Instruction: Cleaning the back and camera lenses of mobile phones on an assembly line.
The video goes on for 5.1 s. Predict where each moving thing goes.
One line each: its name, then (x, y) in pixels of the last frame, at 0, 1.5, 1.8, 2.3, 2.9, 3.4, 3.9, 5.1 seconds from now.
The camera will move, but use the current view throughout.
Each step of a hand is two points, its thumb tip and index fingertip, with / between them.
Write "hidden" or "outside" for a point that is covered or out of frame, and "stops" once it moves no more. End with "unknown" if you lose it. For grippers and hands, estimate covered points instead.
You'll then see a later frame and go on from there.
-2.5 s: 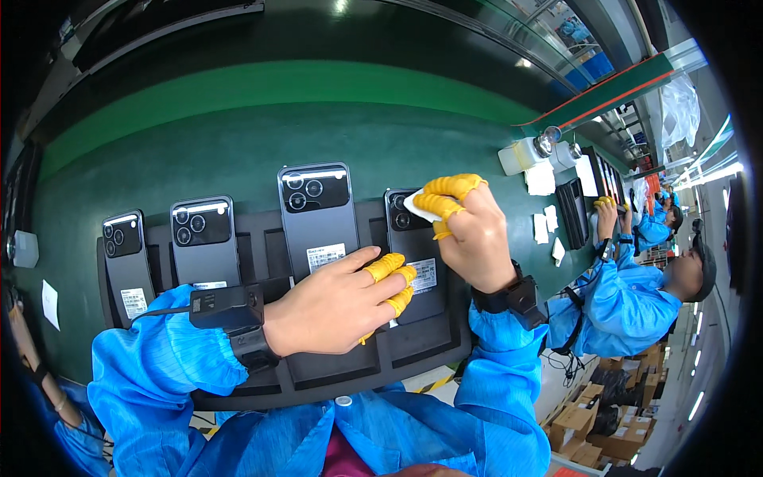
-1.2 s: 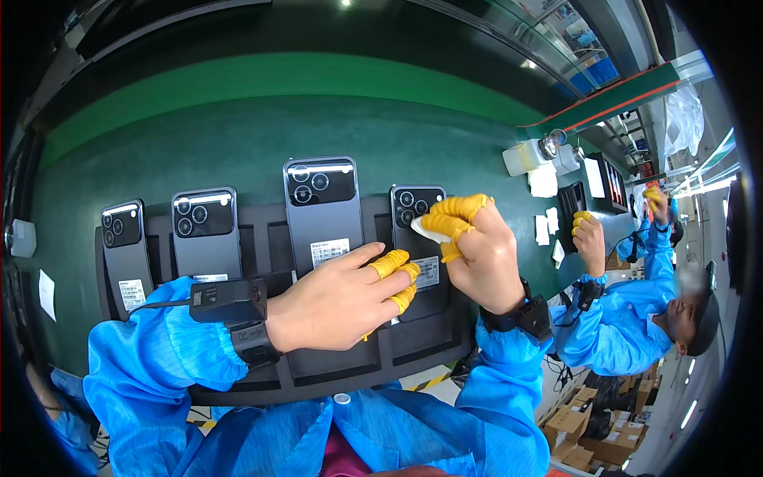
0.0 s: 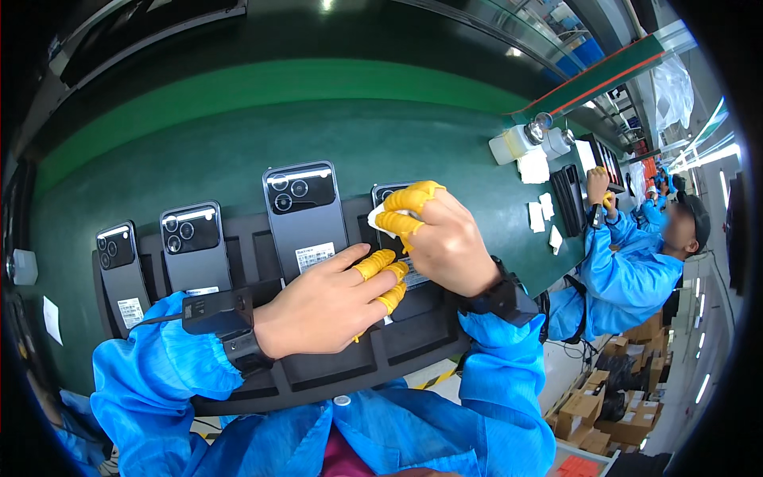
folded white cleaning wipe: (380, 218) (433, 200) (422, 187) (389, 228) (414, 198) (404, 222) (403, 191) (435, 237)
right hand: (412, 231)/(391, 218) (454, 219)/(440, 203) (444, 202)/(429, 187) (421, 253)/(402, 231) (441, 212)/(419, 194) (431, 238)/(411, 224) (427, 209)/(406, 192) (459, 245)/(446, 237)

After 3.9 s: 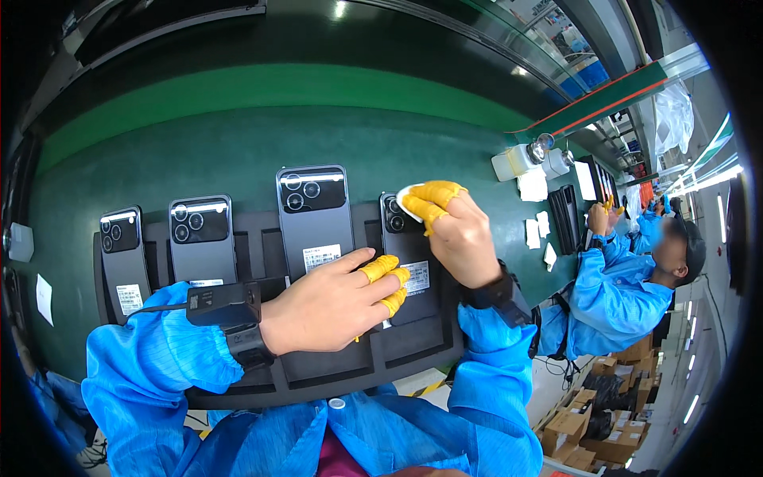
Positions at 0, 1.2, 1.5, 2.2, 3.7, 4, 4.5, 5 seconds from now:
folded white cleaning wipe: (408, 200) (436, 246) (423, 227) (422, 203) (467, 221) (411, 197) (440, 203) (488, 195)
right hand: (430, 219)/(411, 202) (457, 256)/(446, 247) (445, 247)/(430, 228) (439, 222)/(427, 208) (481, 235)/(474, 219) (437, 212)/(424, 198) (463, 218)/(447, 200) (496, 206)/(491, 190)

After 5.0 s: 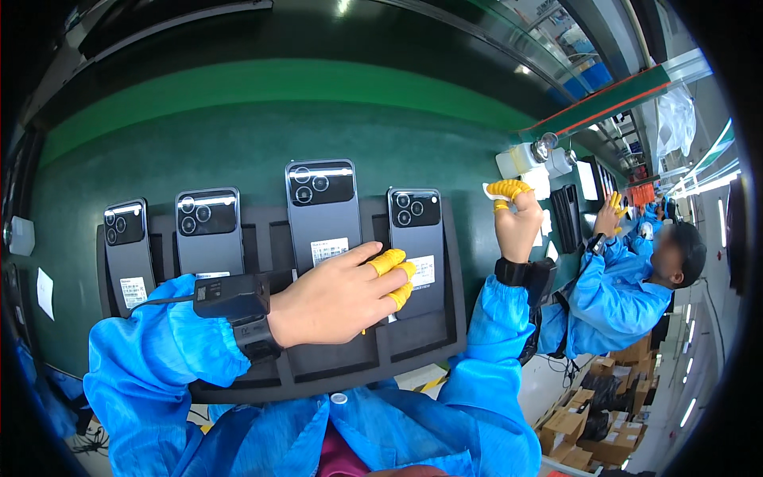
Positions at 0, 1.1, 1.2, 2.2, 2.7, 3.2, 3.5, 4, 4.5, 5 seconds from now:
folded white cleaning wipe: (492, 192) (485, 186) (489, 189) (361, 161) (330, 171) (373, 156) (351, 176) (382, 145) (399, 153) (344, 185)
left hand: (370, 313)/(397, 290) (351, 300)/(382, 274) (343, 295)/(377, 268) (348, 309)/(379, 276) (346, 307)/(377, 275) (342, 305)/(369, 278) (340, 305)/(369, 279) (345, 305)/(371, 278) stops
right hand: (500, 203)/(495, 187) (486, 197)/(486, 182) (488, 198)/(488, 183) (391, 165)/(367, 152) (360, 186)/(337, 171) (400, 164)/(381, 147) (383, 184)/(355, 167) (404, 154)/(389, 138) (422, 162)/(409, 148) (373, 193)/(348, 179)

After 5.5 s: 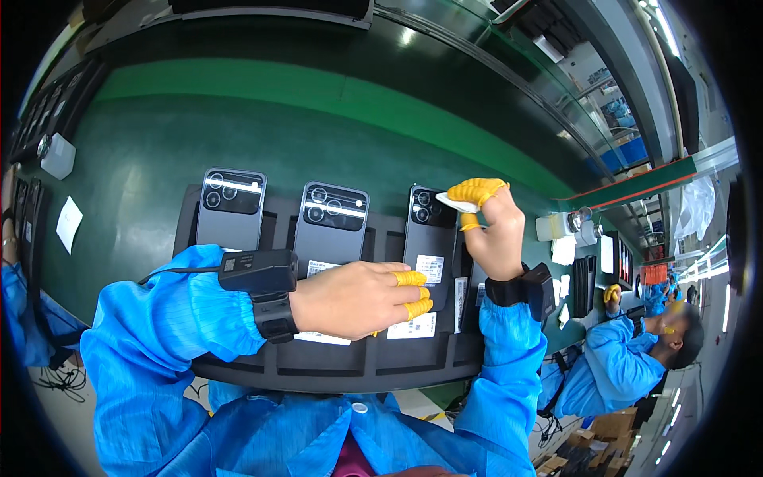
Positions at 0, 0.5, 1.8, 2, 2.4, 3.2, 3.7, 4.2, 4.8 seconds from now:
folded white cleaning wipe: (453, 203) (404, 228) (469, 218) (413, 209) (479, 198) (441, 200) (423, 226) (428, 196) (417, 204)
left hand: (391, 321)/(422, 302) (389, 321)/(422, 301) (386, 322)/(407, 305) (384, 323)/(406, 304) (387, 322)/(411, 305) stops
right hand: (468, 211)/(459, 192) (434, 245)/(421, 235) (487, 230)/(477, 216) (441, 225)/(431, 214) (492, 209)/(488, 196) (458, 217)/(451, 210) (445, 244)/(438, 237) (453, 215)/(443, 203) (439, 218)/(423, 197)

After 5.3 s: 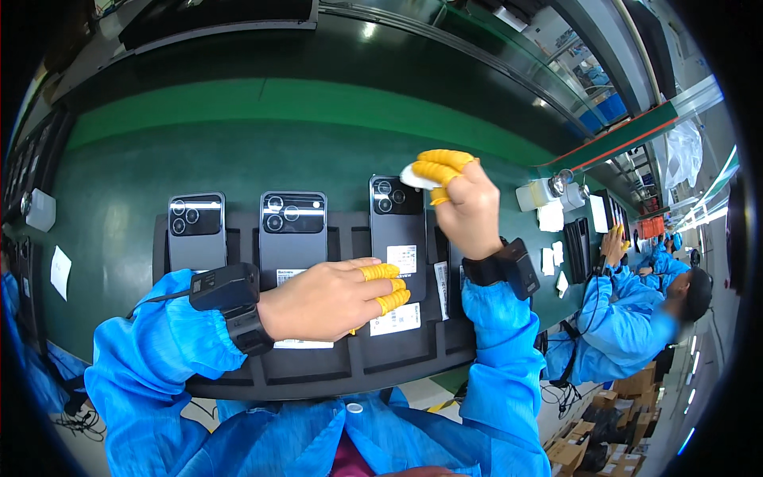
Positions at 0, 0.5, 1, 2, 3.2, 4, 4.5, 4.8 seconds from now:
folded white cleaning wipe: (416, 178) (410, 211) (399, 188) (390, 174) (377, 199) (376, 199) (426, 172) (415, 183)
right hand: (438, 187)/(420, 168) (435, 224)/(416, 207) (421, 200)/(406, 185) (417, 184)/(400, 171) (403, 211)/(385, 198) (403, 215)/(390, 204) (446, 183)/(435, 169) (434, 195)/(425, 187)

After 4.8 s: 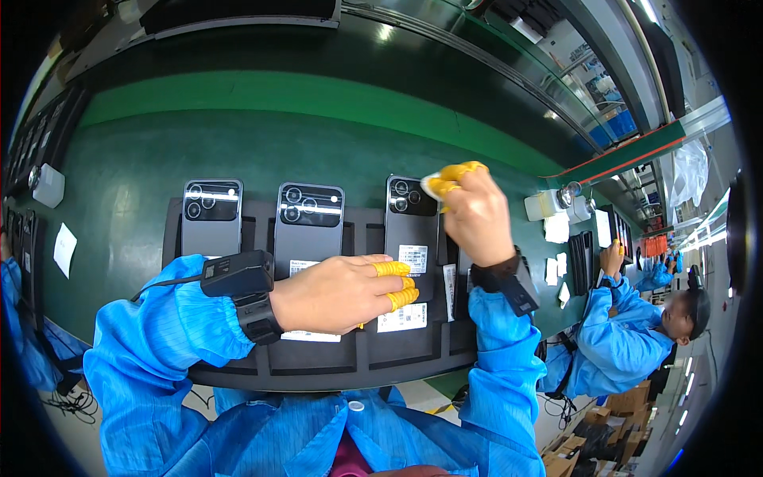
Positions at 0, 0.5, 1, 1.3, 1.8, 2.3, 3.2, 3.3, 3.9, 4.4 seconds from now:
folded white cleaning wipe: (430, 186) (425, 188) (418, 189) (406, 170) (410, 188) (450, 191) (440, 220) (450, 205) (476, 190) (467, 191)
left hand: (374, 312)/(407, 292) (372, 312)/(408, 292) (371, 313)/(405, 294) (367, 314)/(403, 295) (361, 313)/(399, 295) (367, 313)/(402, 295) (360, 322)/(412, 295) (362, 321)/(411, 297) (373, 315)/(402, 296) (369, 311)/(411, 293)
right hand: (448, 199)/(440, 191) (448, 202)/(433, 190) (437, 199)/(422, 184) (429, 180)/(414, 166) (433, 202)/(421, 192) (469, 207)/(463, 196) (457, 231)/(449, 225) (471, 219)/(464, 207) (491, 203)/(490, 193) (482, 201)/(481, 196)

